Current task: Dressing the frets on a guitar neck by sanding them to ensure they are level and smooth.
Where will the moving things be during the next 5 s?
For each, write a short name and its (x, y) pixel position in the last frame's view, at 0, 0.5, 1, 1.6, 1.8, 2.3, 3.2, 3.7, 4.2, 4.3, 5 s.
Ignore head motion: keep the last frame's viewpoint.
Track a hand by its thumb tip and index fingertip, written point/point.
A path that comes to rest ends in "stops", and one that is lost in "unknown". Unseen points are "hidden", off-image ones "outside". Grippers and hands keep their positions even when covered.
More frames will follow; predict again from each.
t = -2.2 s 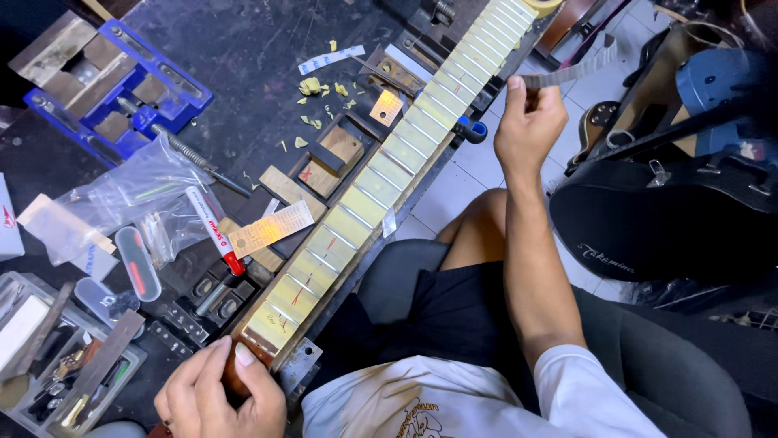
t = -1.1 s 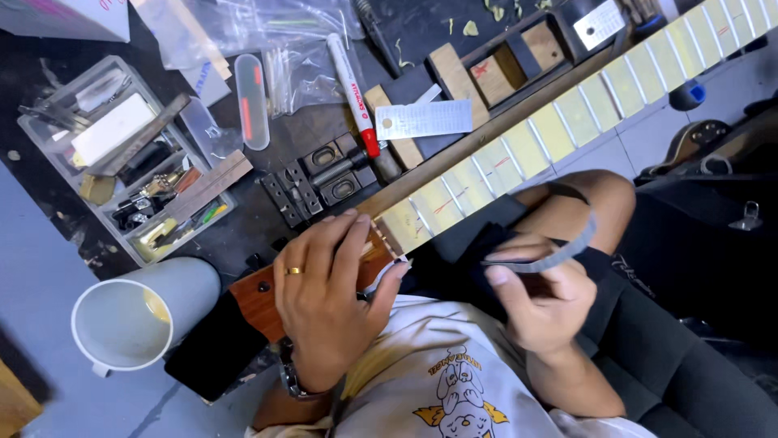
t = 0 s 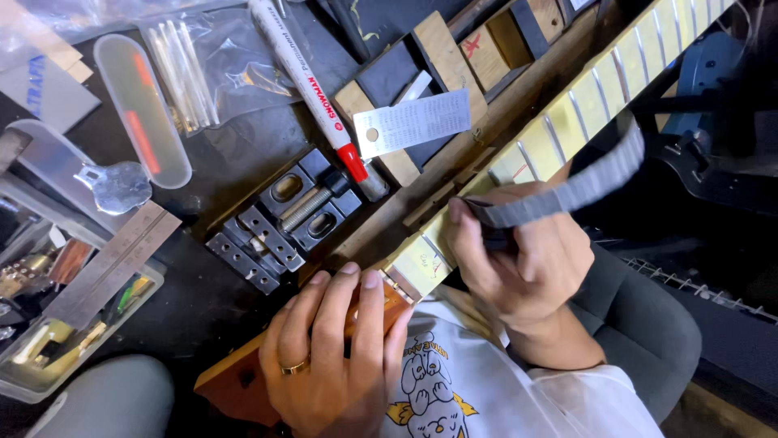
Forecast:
gray sandpaper strip: (581, 189) (599, 261) (566, 188) (605, 234) (612, 238) (602, 237) (618, 289) (564, 193) (595, 280) (593, 234) (567, 215)
right hand: (458, 196)/(477, 211) (491, 244)/(503, 246) (474, 202)/(483, 214) (482, 225)/(504, 237) (478, 238)/(497, 232) (462, 234)/(484, 220) (473, 267)/(496, 240) (473, 209)/(485, 224) (477, 269)/(487, 248) (464, 233)/(486, 212) (464, 219)/(481, 212)

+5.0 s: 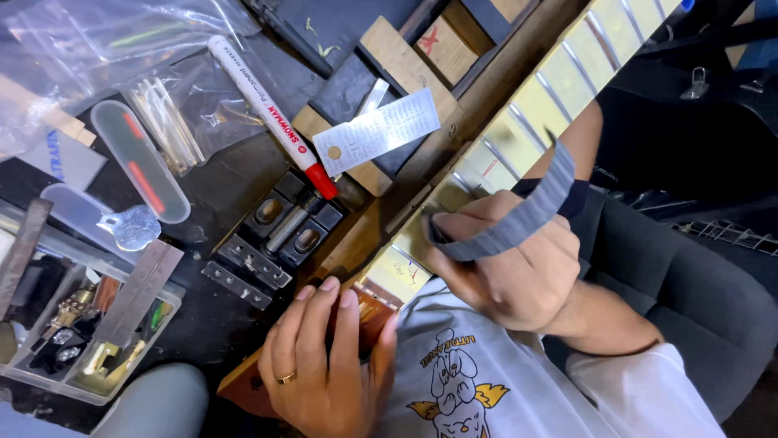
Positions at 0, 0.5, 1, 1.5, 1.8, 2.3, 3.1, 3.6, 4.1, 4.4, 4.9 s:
gray sandpaper strip: (530, 217) (581, 234) (583, 235) (509, 187) (509, 193) (522, 202) (564, 227) (557, 224) (508, 204) (445, 166) (546, 250)
right hand: (423, 231)/(442, 221) (473, 244)/(482, 232) (466, 244)/(480, 234) (420, 214)/(446, 219) (431, 223)/(446, 217) (439, 233)/(473, 245) (475, 256)/(491, 248) (472, 239)/(480, 234) (445, 234)/(468, 244) (423, 231)/(459, 245) (463, 251)/(474, 253)

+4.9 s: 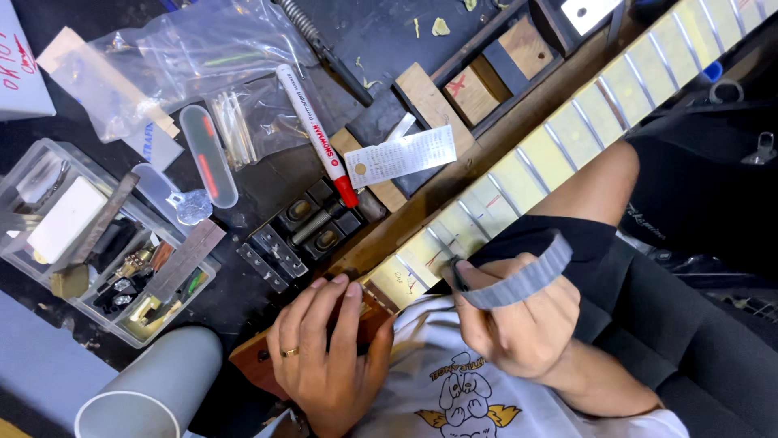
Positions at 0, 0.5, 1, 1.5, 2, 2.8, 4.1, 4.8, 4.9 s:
gray sandpaper strip: (530, 279) (561, 262) (552, 243) (502, 221) (534, 242) (501, 206) (547, 260) (534, 254) (509, 230)
right hand: (453, 268)/(464, 271) (489, 273)/(503, 274) (468, 254)/(478, 259) (427, 242)/(451, 246) (453, 269)/(489, 282) (430, 241)/(476, 267) (460, 258)/(469, 274) (457, 264)/(469, 269) (443, 245)/(453, 265)

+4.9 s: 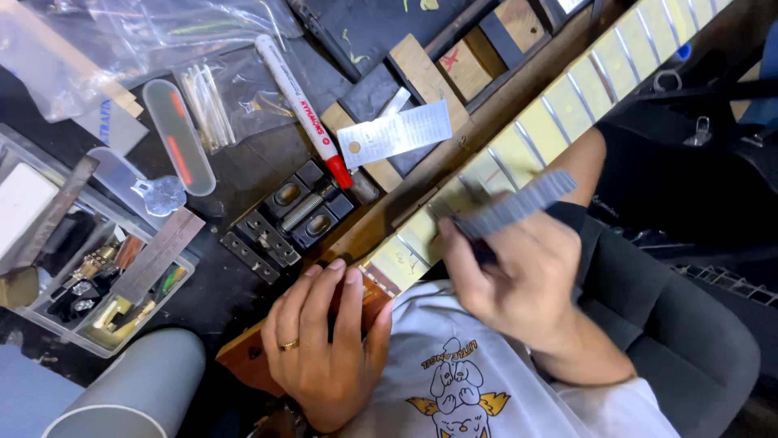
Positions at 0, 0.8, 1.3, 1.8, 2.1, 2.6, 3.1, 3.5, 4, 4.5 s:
gray sandpaper strip: (519, 204) (526, 223) (483, 170) (487, 160) (500, 186) (545, 259) (595, 263) (592, 282) (543, 241) (512, 221)
right hand: (453, 223)/(462, 243) (435, 233)/(453, 235) (423, 194)/(455, 221) (426, 188)/(453, 214) (435, 209)/(452, 211) (456, 247)/(472, 250) (529, 254)/(536, 266) (504, 278)/(510, 282) (476, 246)/(487, 245) (451, 240)/(465, 232)

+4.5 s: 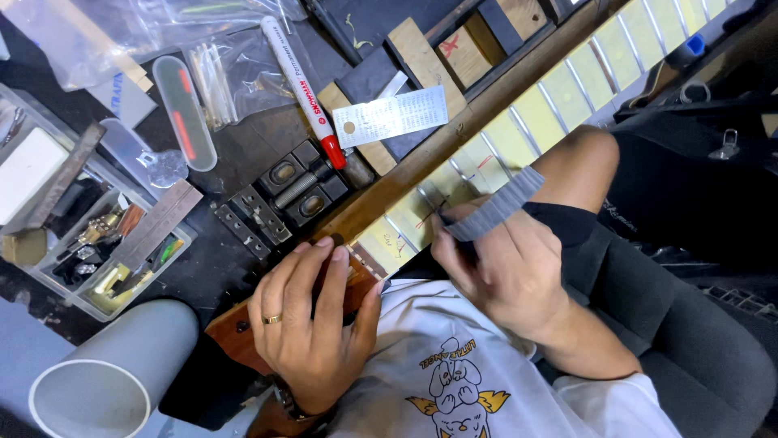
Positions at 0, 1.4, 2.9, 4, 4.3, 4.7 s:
gray sandpaper strip: (498, 206) (513, 213) (587, 285) (616, 302) (634, 282) (625, 286)
left hand: (377, 283)/(343, 253) (371, 283)/(339, 248) (511, 324)/(519, 314) (539, 327)/(537, 317) (535, 320)/(533, 321) (523, 338)/(527, 340)
right hand: (436, 223)/(451, 216) (435, 214)/(451, 215) (517, 323)/(539, 297) (540, 329)/(533, 311) (546, 315)/(550, 308) (543, 326)/(553, 318)

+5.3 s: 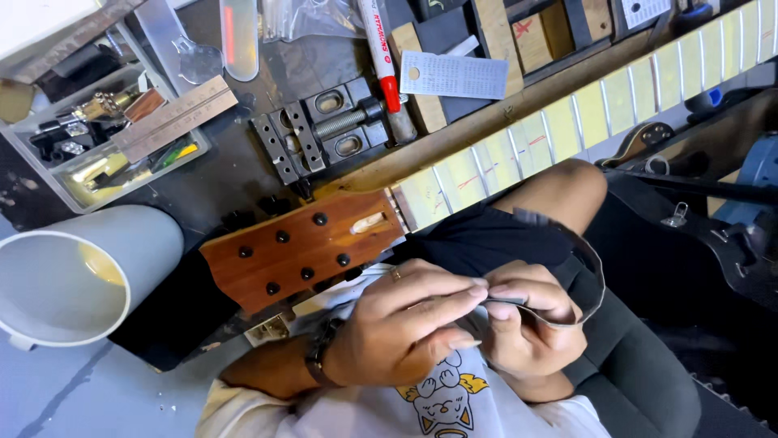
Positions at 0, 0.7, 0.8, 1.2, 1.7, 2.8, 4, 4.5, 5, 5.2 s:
gray sandpaper strip: (597, 292) (543, 232) (543, 237) (523, 217) (528, 207) (516, 171) (535, 211) (513, 179) (523, 205) (537, 218)
left hand: (461, 328)/(481, 289) (400, 217)/(390, 185) (401, 220)/(390, 186) (400, 223)/(386, 187) (402, 219)/(389, 187) (399, 216)/(390, 186) (404, 223)/(393, 188) stops
right hand: (496, 305)/(497, 292) (454, 201)/(460, 214) (452, 205)/(455, 216) (445, 192)/(456, 198) (442, 183)/(452, 186) (425, 150)/(448, 160) (443, 189)/(457, 188) (435, 163)/(454, 170) (442, 186)/(464, 193) (453, 194)/(467, 193)

